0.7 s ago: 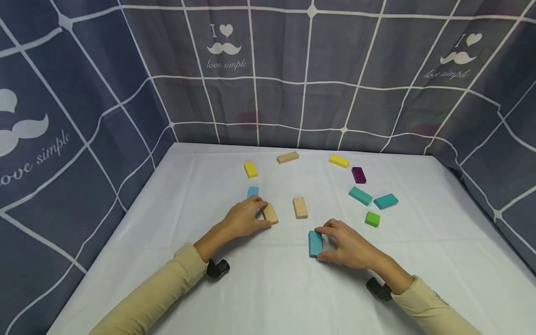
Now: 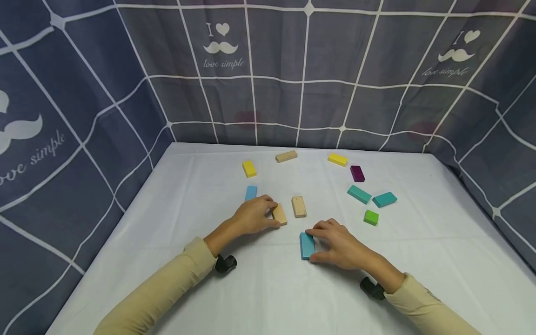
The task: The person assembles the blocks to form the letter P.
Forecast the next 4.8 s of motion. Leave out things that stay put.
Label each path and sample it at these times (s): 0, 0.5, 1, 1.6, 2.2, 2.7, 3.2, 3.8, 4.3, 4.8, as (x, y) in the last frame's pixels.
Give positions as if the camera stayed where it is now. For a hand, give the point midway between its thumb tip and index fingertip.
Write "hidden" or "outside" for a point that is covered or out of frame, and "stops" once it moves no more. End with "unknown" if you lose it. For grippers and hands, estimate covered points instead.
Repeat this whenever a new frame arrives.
plain wooden block: (279, 215) (290, 222) (297, 222) stops
plain wooden block: (299, 207) (299, 207) (299, 207) (299, 207) (299, 207) (299, 207) (304, 205) (294, 197) (296, 201) (297, 202)
left hand: (277, 217) (289, 225) (295, 223) (297, 223) (297, 224) (298, 207) (301, 208) (294, 200) stops

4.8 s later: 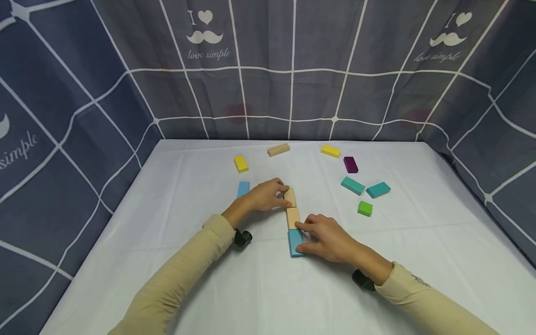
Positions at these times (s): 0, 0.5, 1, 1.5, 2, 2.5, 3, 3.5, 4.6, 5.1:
light blue block: (243, 189) (243, 189) (243, 189) (243, 189) (243, 189) (250, 188) (278, 176) (286, 181) stops
left hand: (289, 197) (289, 197) (289, 197) (280, 186) (237, 190) (245, 189) (275, 178) (283, 181) (248, 158) (234, 163)

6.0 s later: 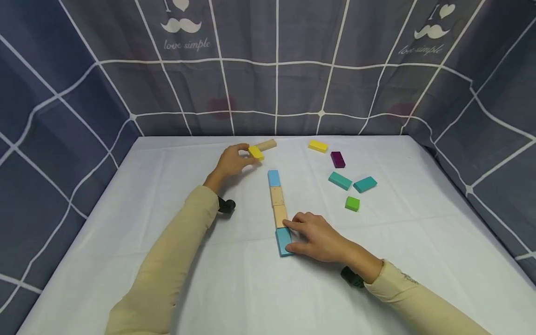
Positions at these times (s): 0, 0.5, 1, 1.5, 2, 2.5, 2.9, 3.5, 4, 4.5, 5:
yellow block: (255, 153) (270, 161) stops
left hand: (251, 154) (265, 159) stops
right hand: (282, 237) (283, 237) (283, 236) (282, 237) (283, 236) (283, 236) (281, 240) (284, 250) (285, 250) (283, 249) (285, 210)

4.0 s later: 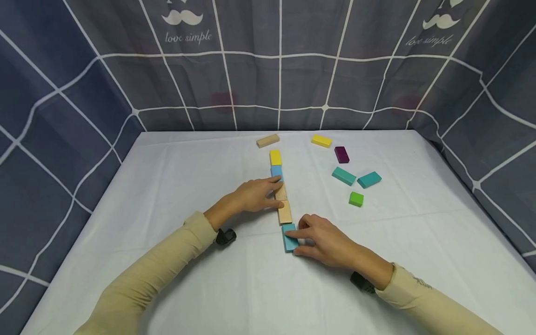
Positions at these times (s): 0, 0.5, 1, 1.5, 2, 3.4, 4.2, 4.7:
plain wooden block: (268, 140) (268, 140) (268, 140) (268, 140) (264, 142) (283, 147) stops
right hand: (287, 246) (285, 245) (288, 206) (276, 140) (265, 137) (286, 146) stops

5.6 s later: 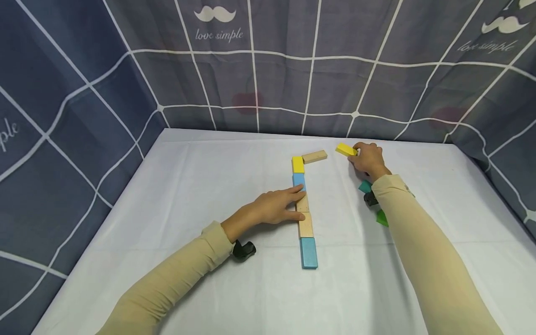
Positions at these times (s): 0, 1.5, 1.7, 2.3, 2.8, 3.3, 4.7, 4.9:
purple block: (371, 166) (371, 166) (371, 166) (371, 166) (370, 167) (358, 166) stops
right hand: (352, 152) (362, 155) (372, 162) (371, 165) (369, 167) (358, 166) (359, 166) (366, 175)

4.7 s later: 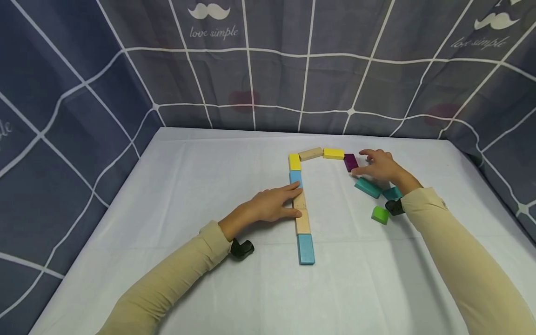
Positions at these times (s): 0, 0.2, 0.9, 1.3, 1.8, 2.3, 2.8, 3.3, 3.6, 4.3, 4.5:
teal block: (368, 188) (368, 188) (357, 185) (348, 179) (347, 179) (347, 179) (347, 179) (347, 179) (347, 179) hidden hidden
darker teal block: (392, 194) (392, 194) (392, 194) (392, 194) (392, 194) (392, 194) (392, 194) (391, 193) (363, 183) (321, 179) (322, 179)
right hand: (355, 163) (362, 172) (359, 187) (349, 180) (349, 178) (356, 176) (393, 193) (388, 193) (358, 186) (318, 180) (320, 180)

